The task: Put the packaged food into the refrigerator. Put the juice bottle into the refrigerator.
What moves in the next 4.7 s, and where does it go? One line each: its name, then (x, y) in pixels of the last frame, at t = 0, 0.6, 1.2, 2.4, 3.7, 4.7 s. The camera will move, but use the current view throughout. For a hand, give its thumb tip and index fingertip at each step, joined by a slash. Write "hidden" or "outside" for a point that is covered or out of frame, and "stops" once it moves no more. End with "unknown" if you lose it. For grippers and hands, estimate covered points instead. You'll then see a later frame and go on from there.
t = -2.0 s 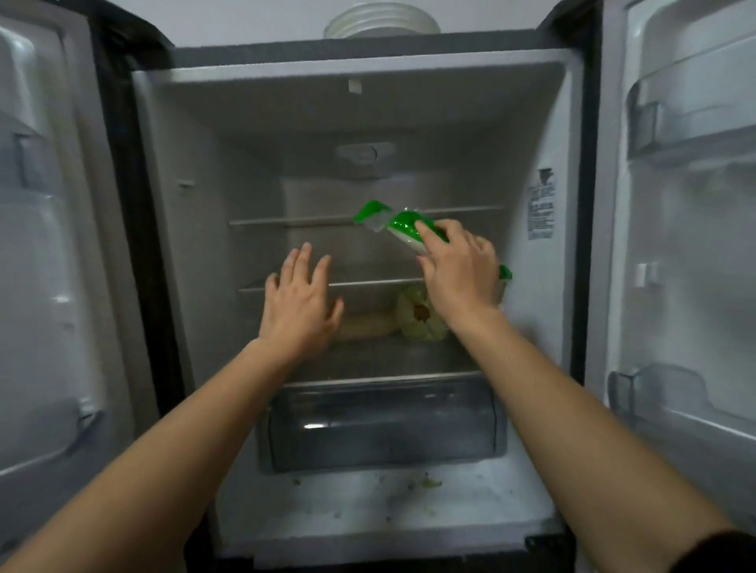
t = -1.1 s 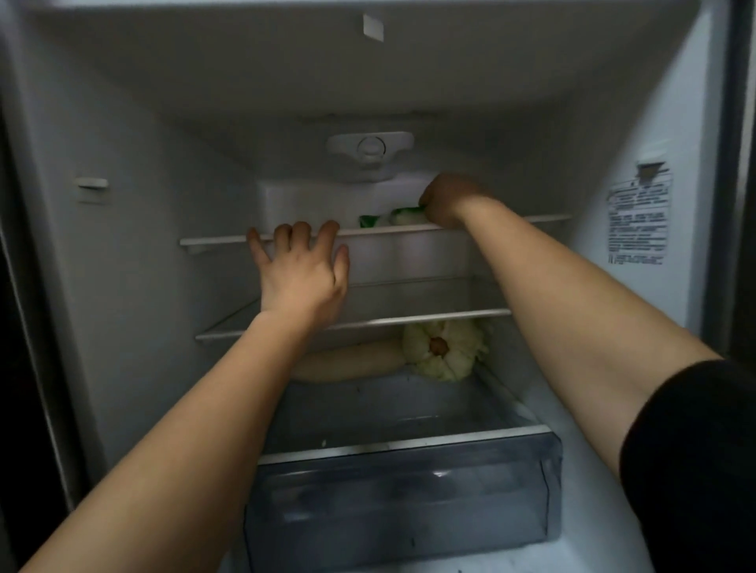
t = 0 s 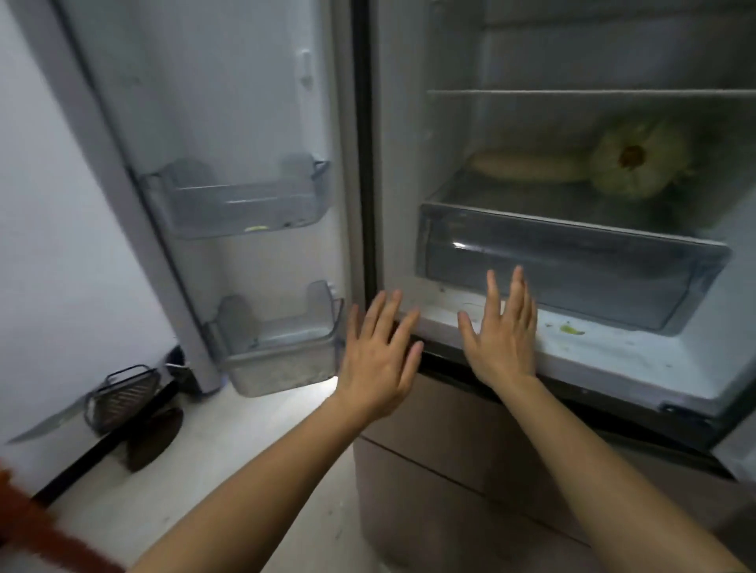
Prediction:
left hand: (412, 347)/(408, 314) outside outside outside outside outside
right hand: (457, 314)/(490, 272) outside outside outside outside outside

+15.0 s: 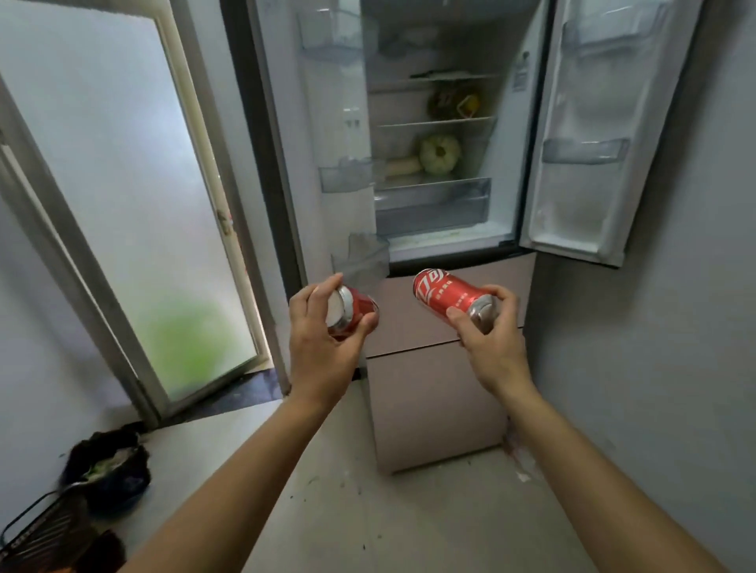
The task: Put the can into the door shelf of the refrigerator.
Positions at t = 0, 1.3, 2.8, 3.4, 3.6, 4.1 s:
red cola can: (351, 311) (388, 195) hidden hidden hidden hidden
red cola can: (455, 299) (374, 229) hidden hidden hidden hidden
left hand: (379, 320)/(346, 276) (362, 238)/(344, 228) outside unknown
right hand: (454, 306)/(485, 284) (373, 224)/(370, 205) (7, 572)/outside unknown

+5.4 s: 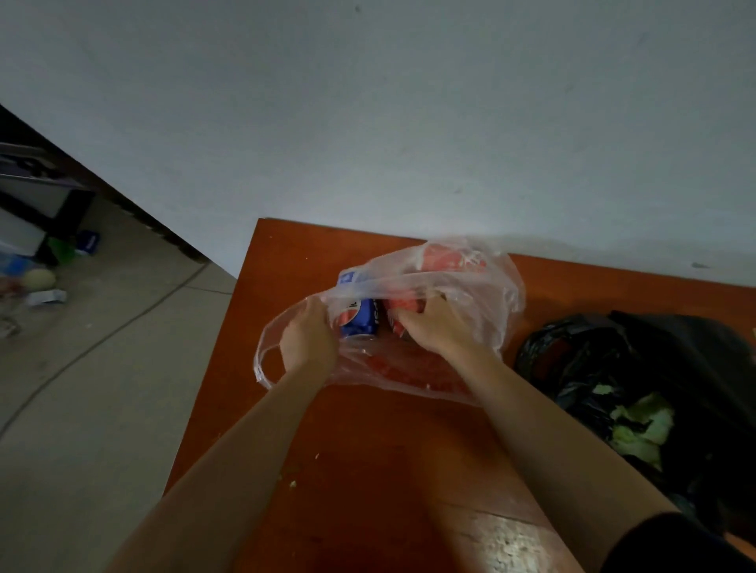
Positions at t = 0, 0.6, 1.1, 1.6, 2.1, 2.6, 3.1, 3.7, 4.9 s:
blue Pepsi can: (357, 304) (365, 308) (384, 365) hidden hidden hidden hidden hidden hidden
red cola can: (403, 307) (421, 313) (450, 373) outside hidden hidden hidden hidden hidden
clear plastic bag: (396, 321) (403, 327) (400, 360) stops
left hand: (325, 323)/(322, 318) (371, 328)/(348, 314) (398, 364)/(374, 323) unknown
right hand: (395, 310)/(399, 314) (408, 328)/(425, 327) (433, 376)/(470, 350) unknown

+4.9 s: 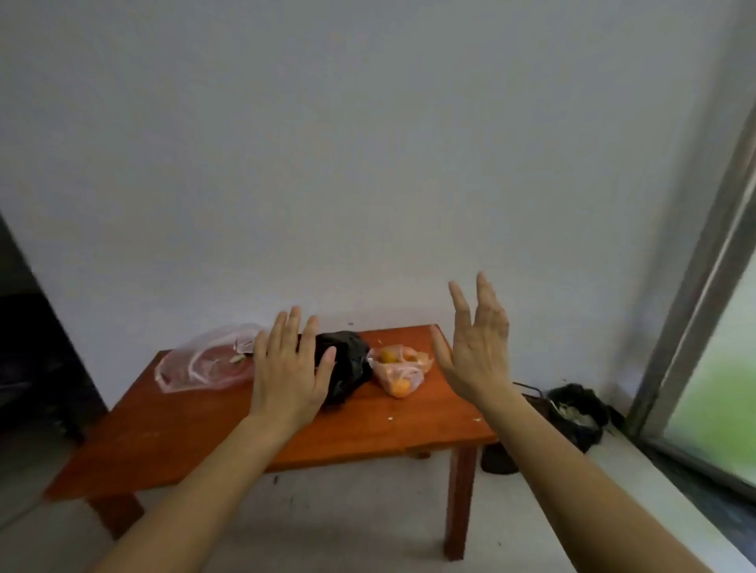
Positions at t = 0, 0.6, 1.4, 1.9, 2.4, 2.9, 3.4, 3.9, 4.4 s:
red cola can: (244, 346) (244, 346) (244, 346) (248, 344) (239, 359) (267, 300) (331, 271) (418, 358) outside
clear plastic bag: (210, 360) (210, 360) (222, 352) (237, 373) (239, 383) (222, 367) (224, 323) hidden hidden
left hand: (338, 346)/(319, 320) (213, 346)/(206, 329) (206, 335)/(209, 334) (220, 350)/(224, 353) (222, 360)/(221, 362) (218, 343)/(212, 341) (284, 275)/(285, 265) (376, 327)/(395, 309) outside/(667, 537)
right hand: (442, 328)/(465, 283) (274, 330)/(280, 311) (238, 329)/(233, 332) (244, 347)/(252, 333) (234, 363)/(242, 349) (252, 300)/(265, 297) (316, 269)/(337, 268) (395, 343)/(438, 356) unknown

